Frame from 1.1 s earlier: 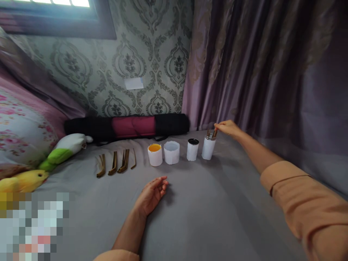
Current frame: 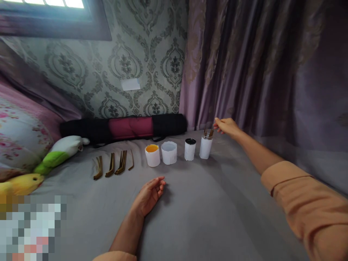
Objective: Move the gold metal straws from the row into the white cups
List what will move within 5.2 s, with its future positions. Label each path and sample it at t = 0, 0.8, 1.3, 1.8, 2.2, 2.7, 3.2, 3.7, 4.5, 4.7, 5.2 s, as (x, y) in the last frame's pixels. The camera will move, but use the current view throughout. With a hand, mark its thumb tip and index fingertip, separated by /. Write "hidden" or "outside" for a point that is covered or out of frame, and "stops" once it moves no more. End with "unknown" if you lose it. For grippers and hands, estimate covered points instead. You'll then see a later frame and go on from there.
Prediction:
left hand: (160, 180)/(163, 178) (160, 180)/(163, 178) (159, 179)/(162, 178) (159, 179)/(163, 178) (160, 179)/(163, 178) (160, 179)/(162, 177) (157, 177)/(158, 176) (139, 171)/(139, 171) (130, 166)/(133, 164) (131, 164)/(133, 162) (132, 166)/(133, 166)
right hand: (215, 119)/(213, 127) (220, 111)/(215, 120) (218, 117)/(213, 122) (183, 154)/(181, 159) (176, 162)/(174, 167) (174, 165)/(172, 171) stops

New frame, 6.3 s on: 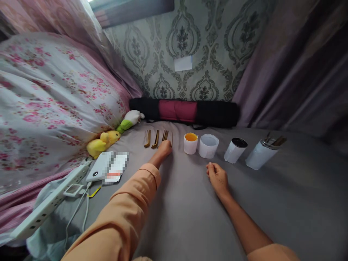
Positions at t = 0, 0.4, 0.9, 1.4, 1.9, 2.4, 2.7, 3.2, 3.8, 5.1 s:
gold metal straw: (172, 138) (172, 138) (172, 139) (173, 139) (175, 140) (176, 142) (176, 144) (178, 149) (177, 147) (196, 146)
left hand: (170, 149)/(171, 147) (169, 148)/(172, 147) (170, 148)/(172, 147) (175, 146)/(175, 144) (177, 145)/(175, 144) (177, 150)/(177, 148) (180, 152)/(181, 151) (182, 158)/(183, 156) (184, 159)/(185, 156) (188, 164)/(193, 160)

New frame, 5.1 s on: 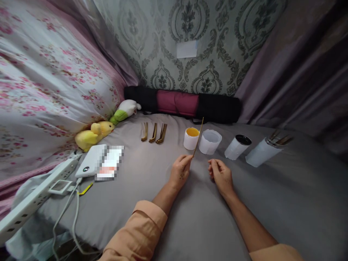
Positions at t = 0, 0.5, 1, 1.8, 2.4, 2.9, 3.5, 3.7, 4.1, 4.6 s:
gold metal straw: (197, 141) (207, 158) (217, 156) (217, 159) (220, 158) (220, 160) (220, 160) (221, 160) (220, 161) (219, 164)
left hand: (190, 161)/(196, 156) (195, 166)/(201, 161) (197, 169)/(202, 165) (195, 168)/(201, 165) (195, 166)/(199, 165) (198, 164)/(199, 164) (202, 168)/(203, 168) stops
right hand: (213, 161)/(209, 163) (211, 162)/(208, 160) (213, 161)/(209, 159) (214, 161)/(209, 160) (217, 160)/(211, 159) (219, 160)/(215, 160) (218, 161)/(213, 161) (218, 160)/(213, 161) (224, 160)/(217, 160) (240, 158)/(231, 158)

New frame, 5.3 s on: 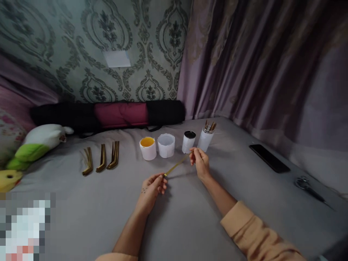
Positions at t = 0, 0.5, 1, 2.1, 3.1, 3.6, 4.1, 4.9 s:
gold metal straw: (179, 163) (181, 163) (186, 160) (229, 120) (229, 116) (223, 119) (218, 122) (214, 126)
left hand: (164, 176)/(165, 174) (165, 176)/(166, 175) (162, 174)/(165, 172) (158, 174)/(161, 171) stops
right hand: (196, 149)/(191, 151) (197, 151)/(192, 153) (205, 147)/(200, 149) (258, 104)/(250, 108) (257, 98)/(248, 101) unknown

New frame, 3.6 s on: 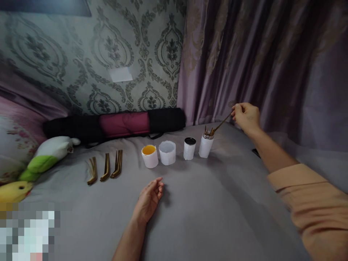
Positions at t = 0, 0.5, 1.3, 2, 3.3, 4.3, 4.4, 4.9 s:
gold metal straw: (221, 125) (216, 128) (213, 132) (213, 133) hidden hidden hidden hidden

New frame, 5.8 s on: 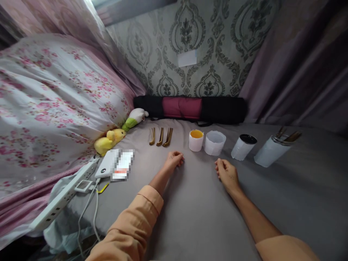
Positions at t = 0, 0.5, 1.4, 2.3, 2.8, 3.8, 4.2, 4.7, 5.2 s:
left hand: (184, 154)/(183, 156) (169, 149)/(170, 148) (168, 143)/(169, 142) (168, 143)/(169, 142) (168, 142)/(169, 143) (168, 141)/(169, 141) (170, 141)/(171, 142) (173, 142)/(174, 143) (175, 144)/(175, 145)

